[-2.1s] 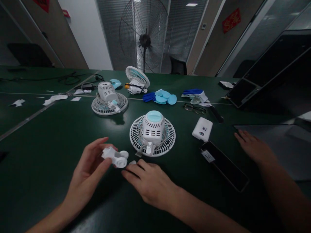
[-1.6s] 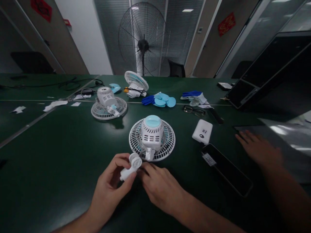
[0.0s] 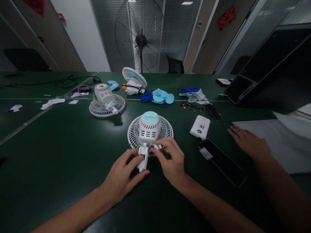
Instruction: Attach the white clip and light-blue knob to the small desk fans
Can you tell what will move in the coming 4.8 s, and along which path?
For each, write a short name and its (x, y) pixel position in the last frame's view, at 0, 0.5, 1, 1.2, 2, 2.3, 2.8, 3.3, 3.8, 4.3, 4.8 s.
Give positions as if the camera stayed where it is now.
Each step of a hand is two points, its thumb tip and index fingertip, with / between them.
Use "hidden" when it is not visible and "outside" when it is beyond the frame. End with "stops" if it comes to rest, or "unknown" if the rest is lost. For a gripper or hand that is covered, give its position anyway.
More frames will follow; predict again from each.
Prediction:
small white screw knob: (157, 147) (157, 143) (153, 149) (151, 148) (147, 151) (145, 153) stops
left hand: (145, 170)/(146, 159) (149, 172)/(148, 160) (143, 166)/(138, 146) (142, 166)/(139, 147) (138, 158)/(143, 146) (138, 157)/(144, 148) stops
right hand: (154, 149)/(154, 146) (155, 146)/(158, 148) (150, 153)/(149, 146) (151, 153)/(149, 145) (152, 156)/(144, 150) (149, 155)/(143, 150) (150, 155)/(143, 151) (147, 156)/(146, 157) (147, 155)/(144, 160) (148, 157)/(145, 157) (149, 159)/(146, 151)

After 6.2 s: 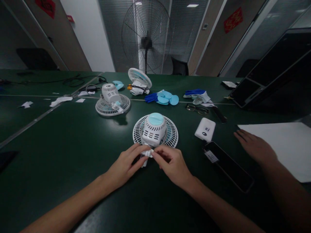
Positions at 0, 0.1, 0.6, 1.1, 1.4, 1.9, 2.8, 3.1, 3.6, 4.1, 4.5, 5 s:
right hand: (156, 155)/(150, 156) (155, 158)/(149, 155) (156, 158)/(149, 154) (157, 152)/(154, 153) (153, 157)/(152, 157) (154, 158)/(151, 152) (158, 153)/(155, 150) (155, 158)/(153, 155) (154, 158)/(152, 155) (156, 157)/(150, 155) (156, 155)/(149, 158) (156, 159)/(152, 154)

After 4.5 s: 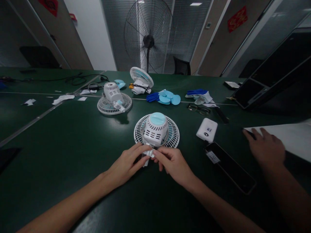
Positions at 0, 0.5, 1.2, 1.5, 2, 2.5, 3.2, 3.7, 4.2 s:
right hand: (156, 155)/(149, 157) (156, 159)/(153, 153) (154, 153)/(155, 160) (156, 157)/(153, 151) (155, 157)/(153, 150) (152, 152)/(153, 162) (152, 153)/(155, 159) (153, 158)/(153, 151) (156, 153)/(154, 152)

